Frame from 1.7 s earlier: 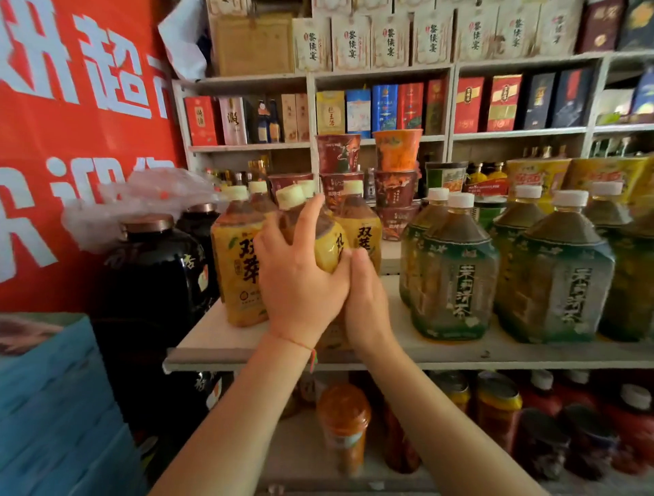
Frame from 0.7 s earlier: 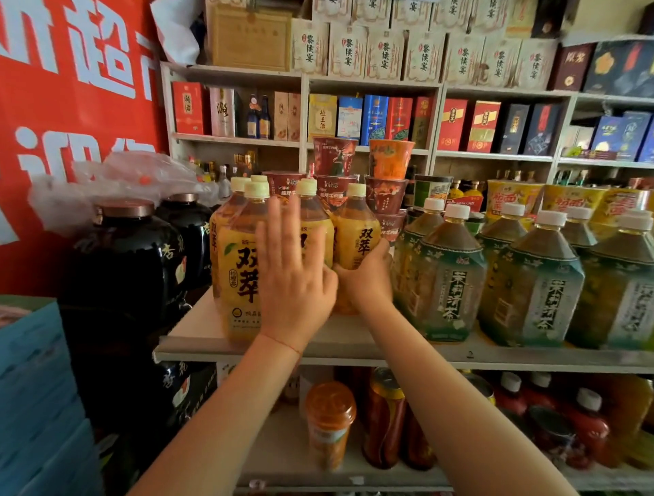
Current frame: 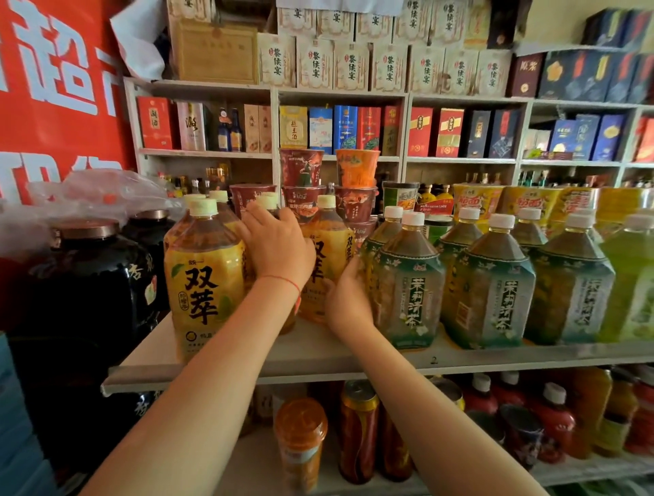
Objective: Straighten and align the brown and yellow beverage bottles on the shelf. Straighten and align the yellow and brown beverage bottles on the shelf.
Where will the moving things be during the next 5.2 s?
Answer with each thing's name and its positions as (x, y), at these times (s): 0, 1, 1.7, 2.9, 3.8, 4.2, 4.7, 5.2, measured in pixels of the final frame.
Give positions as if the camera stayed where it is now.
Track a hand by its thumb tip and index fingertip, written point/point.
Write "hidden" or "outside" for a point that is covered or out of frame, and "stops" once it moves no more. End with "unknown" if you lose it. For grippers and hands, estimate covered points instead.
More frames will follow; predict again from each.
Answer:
yellow-label tea bottle: (205, 286) (205, 286) (205, 286) (173, 285) (165, 277) (160, 277) stops
yellow-label tea bottle: (271, 261) (267, 254) (267, 254) (267, 254) (260, 254) (267, 256) (256, 261) (253, 269)
yellow-label tea bottle: (327, 261) (328, 276) stops
left hand: (302, 234)/(282, 215) (321, 216)/(295, 195) (293, 252)/(330, 260) (156, 261)/(165, 247) (190, 263)/(170, 227) (186, 263)/(171, 230) (184, 263)/(170, 230) (184, 267)/(119, 234)
right hand: (332, 281)/(364, 250) (367, 260)/(347, 256) (367, 258)/(343, 266) (148, 306)/(198, 295) (248, 249)/(281, 219) (246, 220)/(260, 205) (249, 205)/(242, 204) (243, 203)/(242, 200)

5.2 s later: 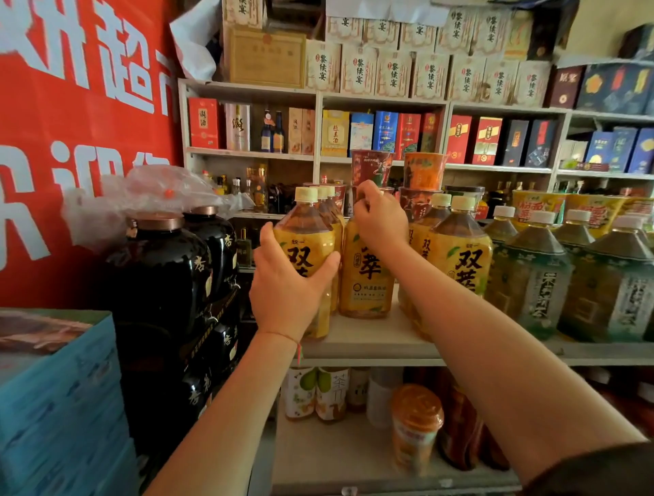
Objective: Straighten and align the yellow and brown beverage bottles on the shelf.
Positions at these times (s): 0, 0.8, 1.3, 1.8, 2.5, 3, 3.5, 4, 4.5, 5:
yellow-label tea bottle: (304, 266) (374, 271) (390, 268) stops
yellow-label tea bottle: (331, 237) (331, 237) (331, 237) (311, 251) (211, 243) (237, 246) (280, 253) (299, 262) (295, 263) (307, 264)
yellow-label tea bottle: (338, 225) (338, 225) (338, 225) (338, 225) (322, 250) (312, 251) (323, 249) (332, 254) (303, 234) (303, 234)
yellow-label tea bottle: (368, 261) (364, 249) (361, 241) stops
left hand: (336, 254)/(271, 222) (383, 296)/(340, 253) (318, 257)/(325, 265) (327, 258)/(280, 213) (232, 238)/(184, 206) (257, 242)/(213, 209) (305, 255)/(256, 208) (342, 265)/(273, 214) (266, 232)/(307, 246) (277, 244)/(317, 255)
right hand: (364, 198)/(360, 196) (365, 206)/(379, 195) (341, 232)/(337, 210) (310, 219)/(316, 205) (305, 202)/(313, 201) (303, 191)/(313, 171) (300, 195)/(311, 201) (318, 183)/(317, 190) (333, 232)/(334, 237) (345, 236)/(329, 245)

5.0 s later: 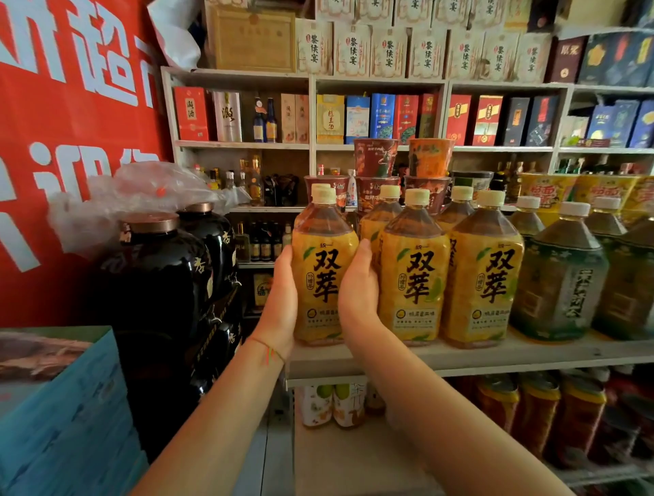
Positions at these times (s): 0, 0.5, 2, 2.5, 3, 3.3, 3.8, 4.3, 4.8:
yellow-label tea bottle: (413, 271) (413, 271) (404, 269) (395, 269) (407, 276) (407, 275) (412, 279) (391, 279) (394, 280)
yellow-label tea bottle: (378, 235) (378, 235) (395, 230) hidden hidden hidden hidden hidden hidden
left hand: (289, 250)/(333, 261) (290, 247)/(328, 261) (395, 248)/(408, 242) (381, 241)/(398, 249) (392, 248)/(405, 252) (383, 252)/(411, 261) (458, 241)/(441, 201) (443, 245)/(405, 219) (465, 262)/(439, 227)
right hand: (363, 239)/(343, 247) (360, 237)/(356, 257) (446, 244)/(439, 223) (444, 243)/(417, 251) (462, 245)/(426, 250) (478, 253)/(428, 250) (463, 257)/(438, 241) (446, 255)/(418, 248) (466, 284)/(441, 284)

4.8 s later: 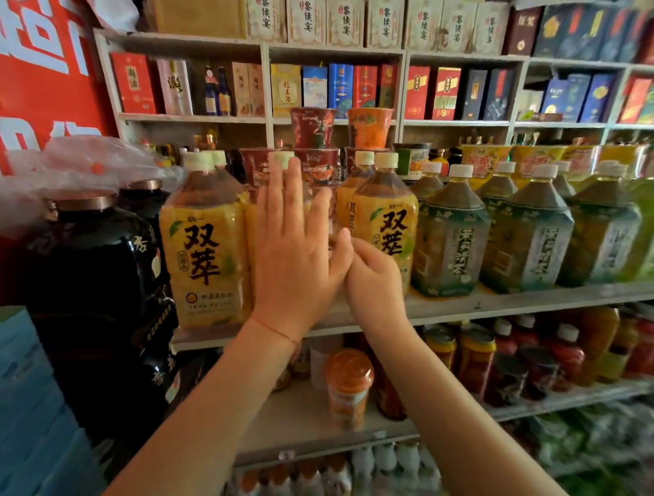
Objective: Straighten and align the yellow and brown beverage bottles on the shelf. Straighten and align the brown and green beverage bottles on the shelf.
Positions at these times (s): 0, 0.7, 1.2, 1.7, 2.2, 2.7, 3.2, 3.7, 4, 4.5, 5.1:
yellow-label tea bottle: (384, 230) (377, 233) (371, 238) (375, 237) (359, 234) stops
yellow-label tea bottle: (354, 205) (373, 197) (387, 192) (383, 193) (380, 194) stops
dark green-label jasmine tea bottle: (452, 233) (452, 233) (452, 233) (452, 233) (452, 233) (447, 235) (431, 238) (446, 242) (418, 243) stops
dark green-label jasmine tea bottle: (426, 194) (426, 194) (426, 194) (426, 194) (426, 194) (431, 192) (443, 197) (453, 195) (427, 197) (434, 198) (441, 199)
dark green-label jasmine tea bottle: (496, 199) (496, 199) (496, 199) (496, 199) (496, 199) (496, 199) (496, 199) (496, 199) (496, 199) (496, 199) (520, 189)
left hand: (336, 222)/(319, 189) (362, 201)/(370, 197) (389, 197)/(357, 211) (382, 227)/(373, 174) (375, 242)/(366, 201) (446, 207)/(439, 197) (429, 206)/(449, 213) (477, 212)/(453, 170) (444, 224)/(431, 196) (447, 218)/(433, 192) (538, 199)/(529, 191)
right hand: (347, 244)/(326, 246) (411, 208)/(375, 234) (402, 219)/(366, 235) (399, 216)/(362, 230) (398, 210)/(378, 203) (486, 205)/(454, 221) (458, 214)/(426, 241) (462, 208)/(439, 226) (440, 211)/(410, 226) (478, 179)/(468, 155) (563, 189)/(514, 200)

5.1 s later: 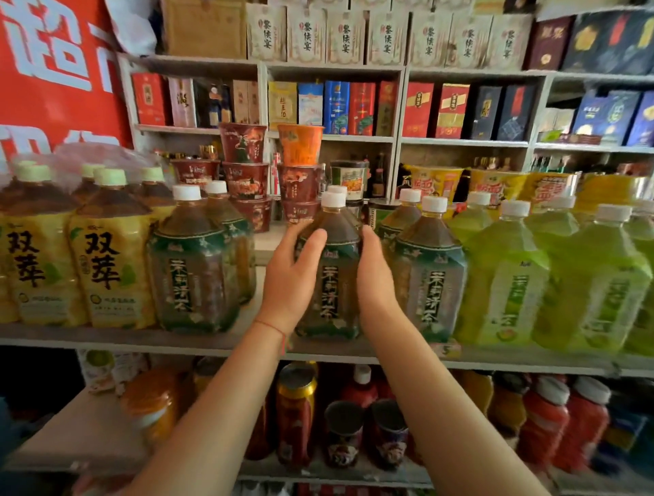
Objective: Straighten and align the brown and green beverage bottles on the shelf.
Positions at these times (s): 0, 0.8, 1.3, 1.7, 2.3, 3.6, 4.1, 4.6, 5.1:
dark green-label jasmine tea bottle: (331, 268) (274, 269) (268, 267) stops
dark green-label jasmine tea bottle: (345, 217) (290, 221) stops
dark green-label jasmine tea bottle: (426, 271) (426, 271) (426, 271) (419, 275) (391, 270) (337, 274) stops
dark green-label jasmine tea bottle: (400, 227) (400, 227) (400, 227) (400, 227) (415, 224) hidden (374, 227) stops
light green tea bottle: (502, 276) (502, 276) (502, 276) (502, 276) (502, 276) (502, 276) (484, 275) (462, 278) (414, 275)
light green tea bottle: (469, 230) (469, 230) (469, 230) (469, 230) (469, 230) (469, 230) (494, 221) (480, 226) (432, 225)
left hand: (321, 229)/(329, 220) (280, 245)/(259, 205) (293, 250)/(289, 224) (414, 247)/(395, 224) (392, 229)/(379, 230) (394, 241)/(389, 220) (492, 237)/(481, 227) (480, 231)/(462, 222) (474, 239)/(434, 187)
right hand: (362, 220)/(343, 229) (304, 238)/(285, 247) (316, 225)/(327, 198) (431, 211)/(434, 182) (432, 249)/(396, 261) (420, 200)/(422, 169) (528, 225)/(491, 231) (495, 243)/(464, 256) (444, 241)/(406, 254)

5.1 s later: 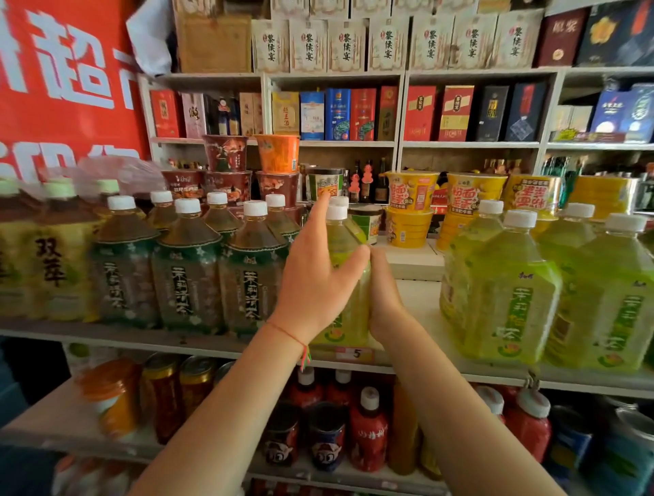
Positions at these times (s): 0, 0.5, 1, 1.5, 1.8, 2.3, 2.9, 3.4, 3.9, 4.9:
light green tea bottle: (335, 278) (321, 279) stops
light green tea bottle: (510, 289) (510, 289) (500, 290) (476, 288) (453, 289) (390, 283) (375, 281) stops
light green tea bottle: (470, 256) (470, 256) (487, 245) (504, 234) (478, 234) (413, 232) (442, 249) (472, 268) stops
light green tea bottle: (607, 297) (607, 297) (607, 297) (607, 297) (607, 297) (607, 297) (607, 297) (612, 296) (567, 296) (487, 291)
light green tea bottle: (565, 243) (565, 243) (565, 243) (565, 243) (565, 243) (565, 243) (565, 243) (616, 239) (576, 240) (508, 234)
left hand: (365, 244)/(333, 193) (354, 256)/(345, 226) (543, 262)/(497, 215) (525, 247)/(481, 225) (500, 251)/(458, 223) (422, 248)/(376, 236) (484, 260)/(469, 229) (652, 284)/(583, 237) (614, 271)/(557, 221) (596, 269)/(588, 230)
right hand: (367, 246)/(331, 258) (376, 226)/(382, 206) (533, 216)/(514, 212) (529, 238)/(505, 227) (492, 239)/(475, 230) (424, 240)/(419, 231) (515, 214)/(509, 183) outside/(588, 241) (563, 255)/(528, 262) (603, 227)/(596, 197)

